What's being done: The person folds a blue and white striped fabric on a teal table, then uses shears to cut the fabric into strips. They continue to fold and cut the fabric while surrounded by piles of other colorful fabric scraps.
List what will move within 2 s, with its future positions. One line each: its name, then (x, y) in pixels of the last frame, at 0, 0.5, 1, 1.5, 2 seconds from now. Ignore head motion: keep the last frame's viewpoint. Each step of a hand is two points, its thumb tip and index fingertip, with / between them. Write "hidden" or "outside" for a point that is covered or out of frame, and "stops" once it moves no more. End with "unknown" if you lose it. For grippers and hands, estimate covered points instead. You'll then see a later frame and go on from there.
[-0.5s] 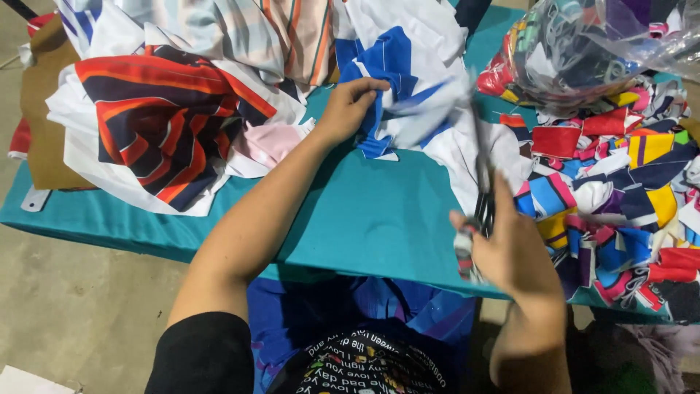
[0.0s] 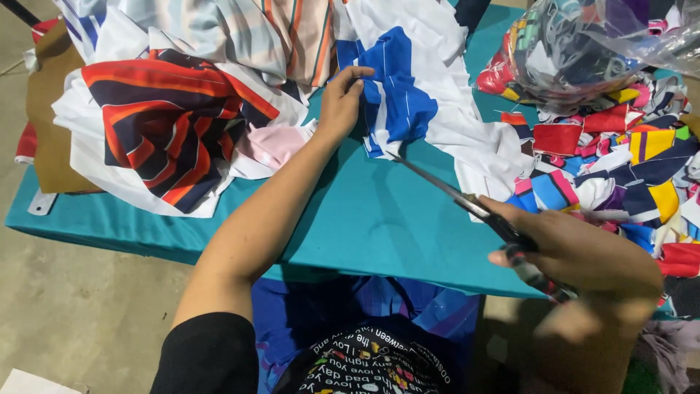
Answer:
large black fabric shears: (489, 218) (514, 185) (484, 232) (497, 101) (435, 66)
left hand: (358, 83)/(373, 73) (355, 83)/(373, 79) (351, 82)/(372, 80) (366, 87)/(384, 86) (371, 92)/(387, 80)
right hand: (495, 264)/(466, 211) (550, 242)/(519, 165) (516, 280)/(474, 224) (467, 170)/(495, 128) (454, 143)/(465, 107)

